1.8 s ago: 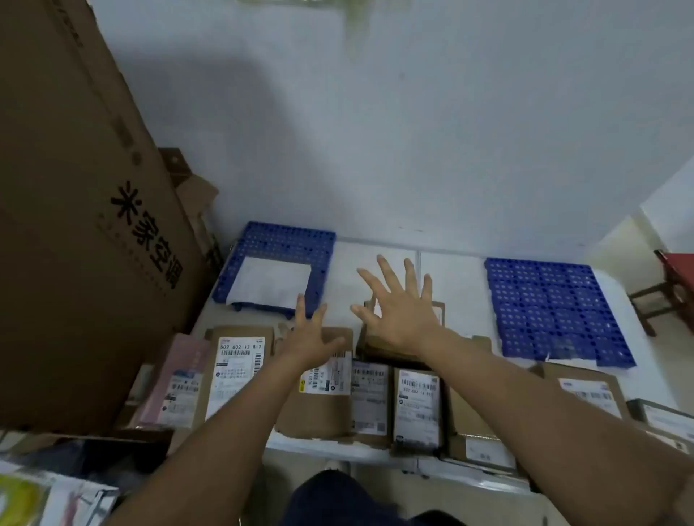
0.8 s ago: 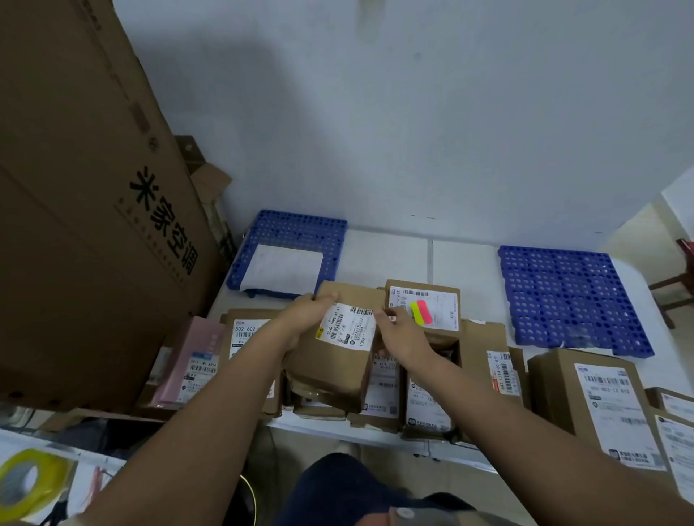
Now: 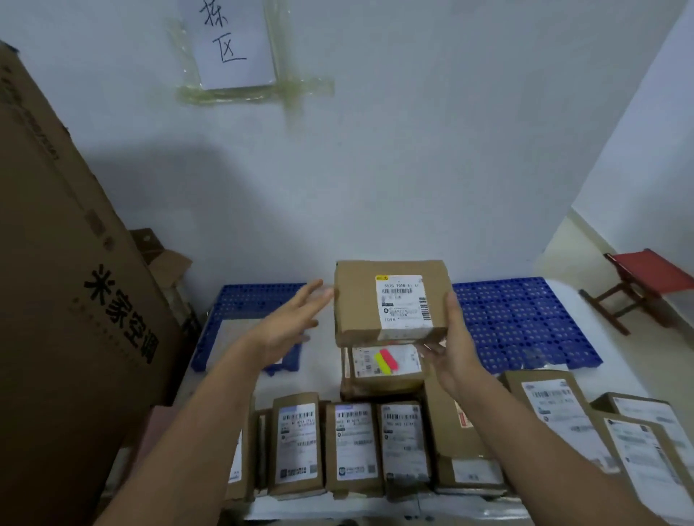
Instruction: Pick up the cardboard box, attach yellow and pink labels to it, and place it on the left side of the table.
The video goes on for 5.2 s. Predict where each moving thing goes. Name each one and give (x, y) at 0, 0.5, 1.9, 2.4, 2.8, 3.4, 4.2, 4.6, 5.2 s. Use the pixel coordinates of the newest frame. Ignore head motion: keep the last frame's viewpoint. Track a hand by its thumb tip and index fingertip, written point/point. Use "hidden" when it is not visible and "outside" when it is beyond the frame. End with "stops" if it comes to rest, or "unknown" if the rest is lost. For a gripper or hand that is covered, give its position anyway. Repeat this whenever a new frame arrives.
wide cardboard box with yellow-cornered shipping label: (391, 302) (419, 314) (317, 301) (321, 305) (318, 307) (363, 329) stops
pad of yellow and pink sticky tabs: (386, 361) (386, 361) (391, 362) (384, 369) (381, 368) (395, 309) (382, 317) (381, 320) (393, 318)
left hand: (336, 289)/(325, 278) (371, 335)/(366, 303) (280, 304)/(281, 309) (287, 306)/(283, 313) (283, 308)/(279, 314) (331, 326)/(327, 321) (374, 315)/(371, 317) (368, 311)/(371, 317) (351, 326)/(347, 341)
right hand: (444, 297)/(423, 299) (478, 318)/(466, 315) (387, 357)/(399, 352) (386, 359)/(393, 354) (382, 366)/(388, 348) (391, 307)/(388, 304) (379, 313)/(377, 309) (379, 311)/(377, 309) (390, 313)/(385, 311)

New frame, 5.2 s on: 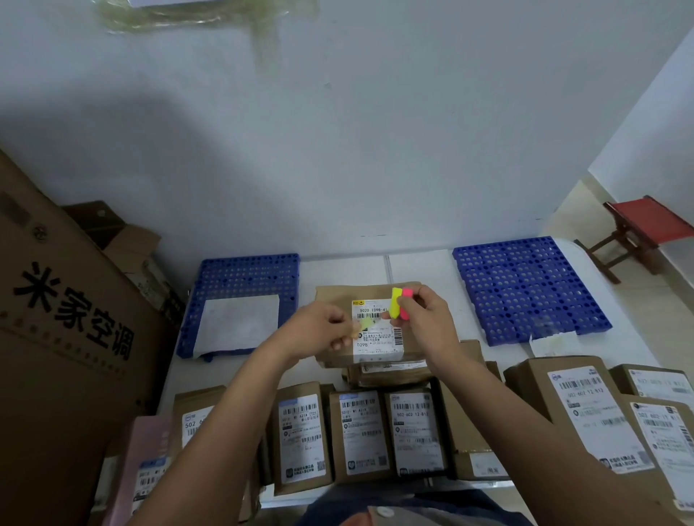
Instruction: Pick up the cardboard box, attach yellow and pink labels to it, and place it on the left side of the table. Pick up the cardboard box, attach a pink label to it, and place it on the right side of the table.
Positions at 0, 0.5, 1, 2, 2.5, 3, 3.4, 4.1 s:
wide cardboard box with yellow-cornered shipping label: (370, 324) (370, 324) (370, 324) (304, 258) (331, 275) (342, 257) (342, 257) (328, 256)
pad of yellow and pink sticky tabs: (401, 302) (390, 310) (389, 310) (410, 262) (395, 262) (398, 265) (397, 269) (417, 281)
yellow sticky label: (367, 322) (371, 329) (328, 261) stops
left hand: (358, 323)/(353, 340) (364, 330)/(357, 343) (347, 317)/(326, 328) (291, 272)/(279, 276) (317, 288)/(307, 288) (324, 272)/(319, 274) (341, 292)/(347, 266) (345, 270)/(338, 278)
right hand: (401, 303)/(396, 301) (393, 307)/(389, 306) (389, 309)/(389, 310) (404, 260)/(406, 256) (393, 268)/(395, 264) (397, 270)/(397, 265) (397, 274)/(396, 269) (423, 282)/(416, 280)

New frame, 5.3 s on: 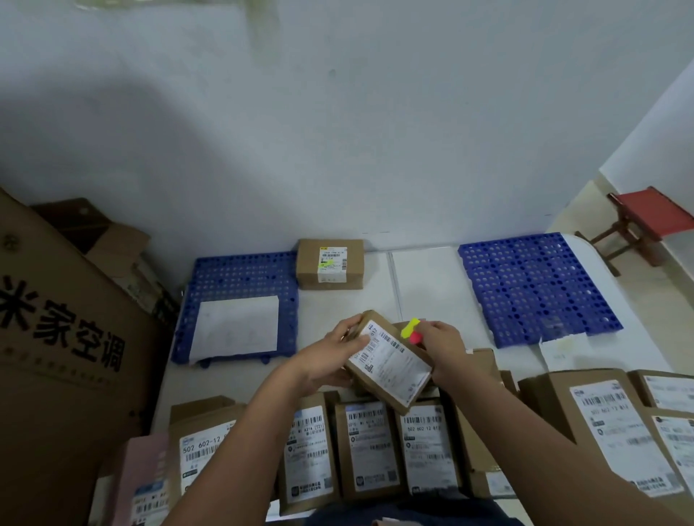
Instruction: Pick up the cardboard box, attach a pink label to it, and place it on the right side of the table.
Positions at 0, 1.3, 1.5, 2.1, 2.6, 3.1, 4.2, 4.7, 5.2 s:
pad of yellow and pink sticky tabs: (412, 332) (426, 308) (426, 307) (436, 328) (405, 324) (374, 318) (368, 315) (327, 321) (337, 345)
small cardboard box with large white label: (388, 362) (358, 308) (359, 308) (381, 342) (376, 343) stops
pink sticky label: hidden hidden hidden hidden hidden hidden hidden (387, 331) (372, 352)
left hand: (369, 335)/(363, 316) (342, 313)/(327, 267) (345, 312)/(328, 265) (367, 337)/(350, 305) (355, 314)/(356, 307) (372, 320)/(375, 322) (375, 317)/(377, 316) (334, 321)/(334, 320) (345, 345)/(344, 343)
right hand: (414, 337)/(411, 337) (423, 306)/(421, 305) (424, 306)/(422, 306) (430, 332)/(428, 329) (405, 326)/(395, 317) (380, 325)/(381, 326) (387, 316)/(382, 322) (394, 341)/(394, 344) (382, 347)/(393, 360)

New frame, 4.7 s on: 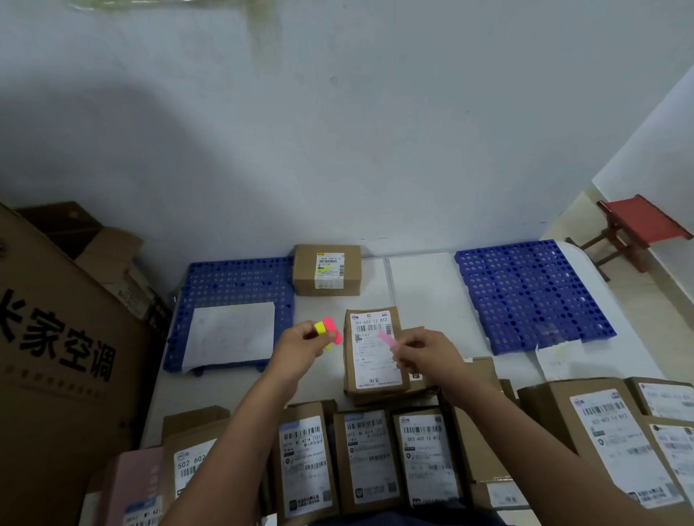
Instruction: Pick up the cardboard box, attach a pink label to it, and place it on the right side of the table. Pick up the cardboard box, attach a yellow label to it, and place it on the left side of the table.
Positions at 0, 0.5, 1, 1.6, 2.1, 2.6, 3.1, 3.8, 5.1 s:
pad of yellow and pink sticky tabs: (327, 330) (337, 354) (343, 355) (342, 349) (320, 303) (313, 297) (321, 299) (367, 304) (389, 338)
small cardboard box with large white label: (374, 350) (374, 350) (374, 350) (377, 348) (418, 279) (399, 273) (390, 257) (393, 268) (393, 268)
medium cardboard box with orange-logo label: (418, 376) (418, 376) (418, 376) (418, 376) (418, 376) (418, 376) (418, 376) (418, 376) (370, 320)
pink sticky label: (387, 339) (375, 360) (371, 360) (379, 272) stops
left hand: (335, 330)/(334, 328) (345, 354)/(344, 352) (349, 356)/(350, 354) (351, 351)/(351, 346) (329, 302)/(327, 301) (319, 296)/(314, 296) (326, 300)/(324, 299) (375, 308)/(374, 310) (361, 351)/(346, 348)
right hand: (395, 350)/(395, 353) (382, 356)/(394, 369) (364, 354)/(388, 353) (390, 335)/(395, 343) (431, 283)/(423, 295) (397, 268)/(405, 288) (389, 264)/(395, 276) (376, 308)/(373, 318) (398, 344)/(396, 349)

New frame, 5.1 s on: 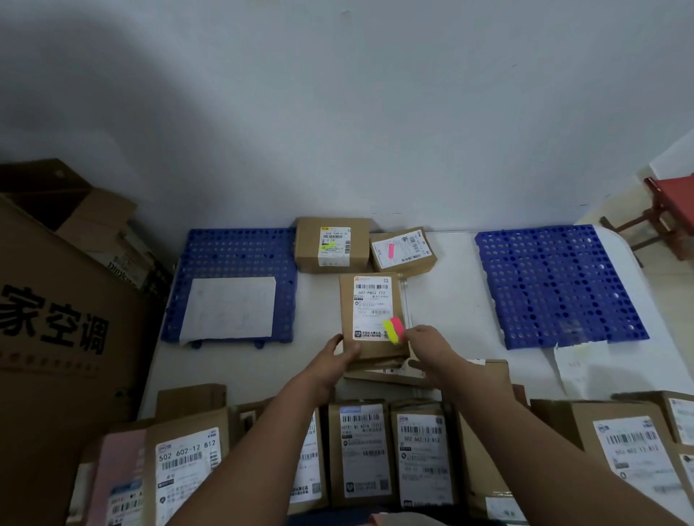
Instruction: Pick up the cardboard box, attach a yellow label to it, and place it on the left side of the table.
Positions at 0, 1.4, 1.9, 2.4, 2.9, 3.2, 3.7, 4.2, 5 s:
pad of yellow and pink sticky tabs: (394, 330) (406, 328) (386, 315) (400, 319) (399, 324) (420, 322) (402, 341) (382, 346) (393, 322)
medium cardboard box with orange-logo label: (373, 314) (376, 331) (376, 330) (376, 330) (376, 330) (376, 330) (376, 330) (376, 330) (364, 317)
yellow sticky label: hidden hidden hidden hidden hidden (362, 306) (368, 340) (356, 292) (337, 219)
left hand: (362, 343)/(347, 335) (358, 344)/(334, 316) (391, 324)/(385, 325) (395, 330)/(392, 330) (385, 325)/(390, 330) (355, 309)/(360, 315) (363, 338)/(355, 346) (363, 338)/(346, 343) (350, 331)/(331, 319)
right hand: (403, 338)/(400, 342) (417, 327)/(413, 333) (397, 326)/(394, 329) (397, 317)/(393, 317) (396, 322)/(391, 319) (420, 317)/(413, 319) (398, 334)/(395, 337) (377, 343)/(376, 339) (389, 317)/(381, 312)

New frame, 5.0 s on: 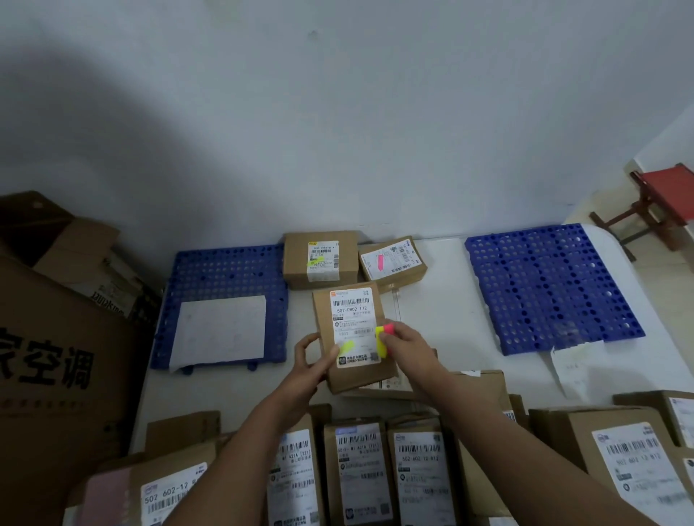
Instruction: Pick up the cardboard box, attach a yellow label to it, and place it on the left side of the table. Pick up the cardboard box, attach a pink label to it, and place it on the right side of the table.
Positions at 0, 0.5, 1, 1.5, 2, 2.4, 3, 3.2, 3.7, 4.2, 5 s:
pad of yellow and pink sticky tabs: (384, 337) (406, 300) (415, 300) (418, 324) (419, 311) (414, 310) (400, 330) (408, 333) (406, 345) (394, 408) (395, 462)
medium cardboard box with orange-logo label: (354, 334) (302, 267) (315, 231) stops
long taped cardboard box with handwriting: (385, 385) (385, 385) (385, 385) (385, 385) (367, 338) (358, 330) (343, 310) (347, 317) (360, 334) (354, 402) (349, 454)
left hand: (340, 350)/(322, 337) (303, 273)/(305, 282) (324, 249)/(321, 264) (361, 400)/(374, 339) (341, 362)/(338, 304) (318, 351)/(342, 298) (350, 344)/(343, 331) (335, 366)/(324, 327) (338, 384)/(334, 340) (336, 418)/(337, 410) (325, 466)/(327, 452)
right hand: (380, 333)/(371, 328) (403, 297)/(395, 294) (413, 296)/(406, 291) (418, 319)/(408, 317) (419, 307)/(409, 310) (408, 305)/(402, 308) (397, 327)/(390, 330) (403, 327)/(396, 328) (403, 335)/(392, 337) (390, 405)/(377, 399) (391, 459)/(382, 453)

